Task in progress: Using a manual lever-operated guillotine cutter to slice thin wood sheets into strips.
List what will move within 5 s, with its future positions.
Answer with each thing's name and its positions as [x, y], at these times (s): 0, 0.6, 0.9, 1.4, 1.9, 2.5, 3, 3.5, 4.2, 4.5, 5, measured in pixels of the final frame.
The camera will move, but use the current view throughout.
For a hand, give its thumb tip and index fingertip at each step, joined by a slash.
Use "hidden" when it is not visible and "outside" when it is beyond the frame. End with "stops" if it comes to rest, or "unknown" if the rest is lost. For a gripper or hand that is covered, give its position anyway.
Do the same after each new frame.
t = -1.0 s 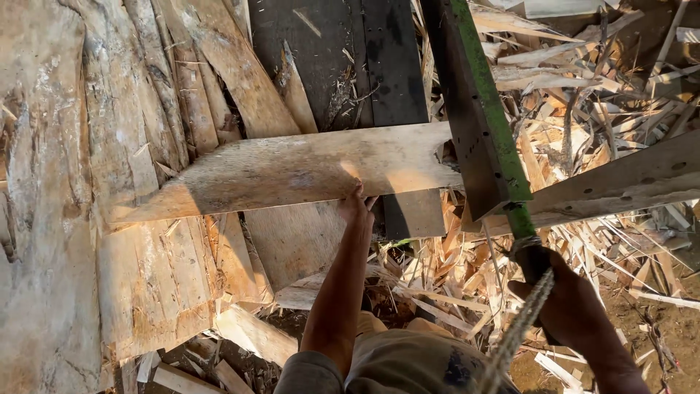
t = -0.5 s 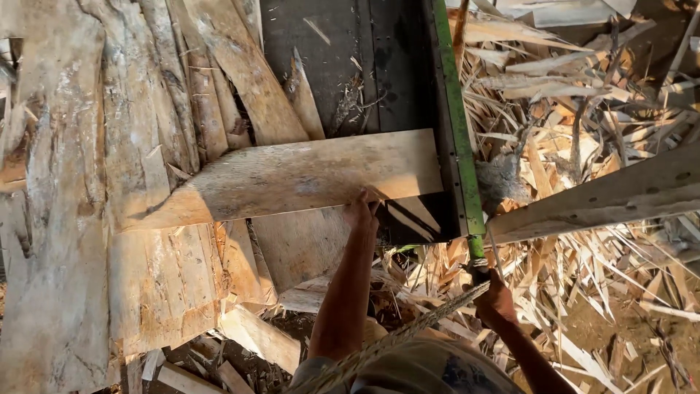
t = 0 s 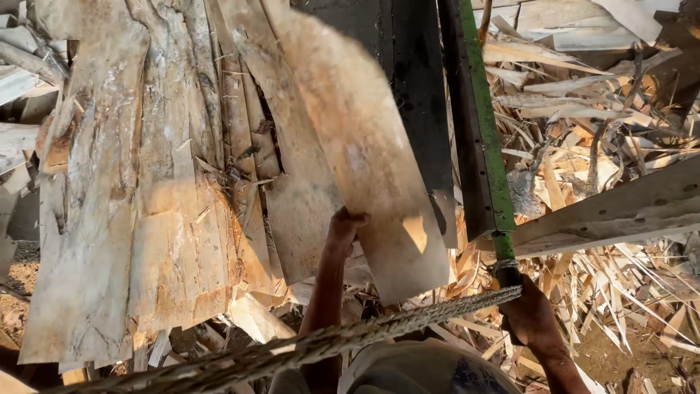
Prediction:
thin brown wood veneer sheet: [359, 153] [399, 173] [384, 177] [312, 178] [310, 176] [349, 167] [351, 167] [350, 163] [400, 144] [420, 141] [427, 128]
green guillotine cutter lever with blade: [483, 131] [493, 146] [492, 139] [497, 131] [497, 133] [486, 133] [493, 134] [506, 123] [511, 127] [502, 124] [490, 131]
left hand: [366, 215]/[365, 205] [362, 229]/[359, 215] [331, 223]/[332, 208] [336, 218]/[345, 214] [332, 193]/[329, 190] [360, 188]/[353, 188] [358, 186]/[352, 185] [344, 178]/[342, 173] [387, 208]/[380, 187] [394, 202]/[386, 179] [399, 181]/[396, 167]
right hand: [502, 298]/[501, 279] [500, 291]/[510, 276] [497, 290]/[507, 278] [501, 289]/[508, 276] [498, 293]/[507, 280] [492, 288]/[505, 272] [506, 289]/[512, 265] [516, 290]/[526, 281] [508, 294]/[522, 274] [506, 296]/[524, 274] [496, 292]/[513, 268]

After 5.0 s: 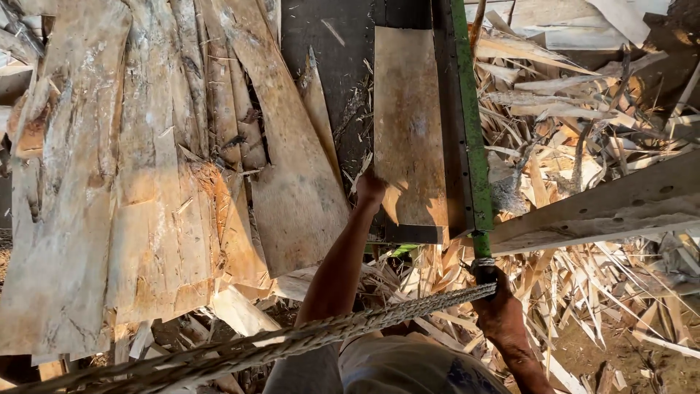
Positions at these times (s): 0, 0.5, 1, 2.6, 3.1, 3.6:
thin brown wood veneer sheet: [410, 127] [409, 125] [413, 117] [323, 209] [78, 253] outside
green guillotine cutter lever with blade: [470, 131] [468, 132] [487, 123] hidden hidden hidden
left hand: [383, 179]/[380, 165] [385, 181]/[381, 170] [387, 181]/[379, 164] [348, 257]/[341, 239] [171, 311]/[165, 298] [164, 291]/[166, 275]
right hand: [472, 291]/[489, 268] [470, 289]/[489, 265] [489, 285]/[506, 269] unknown

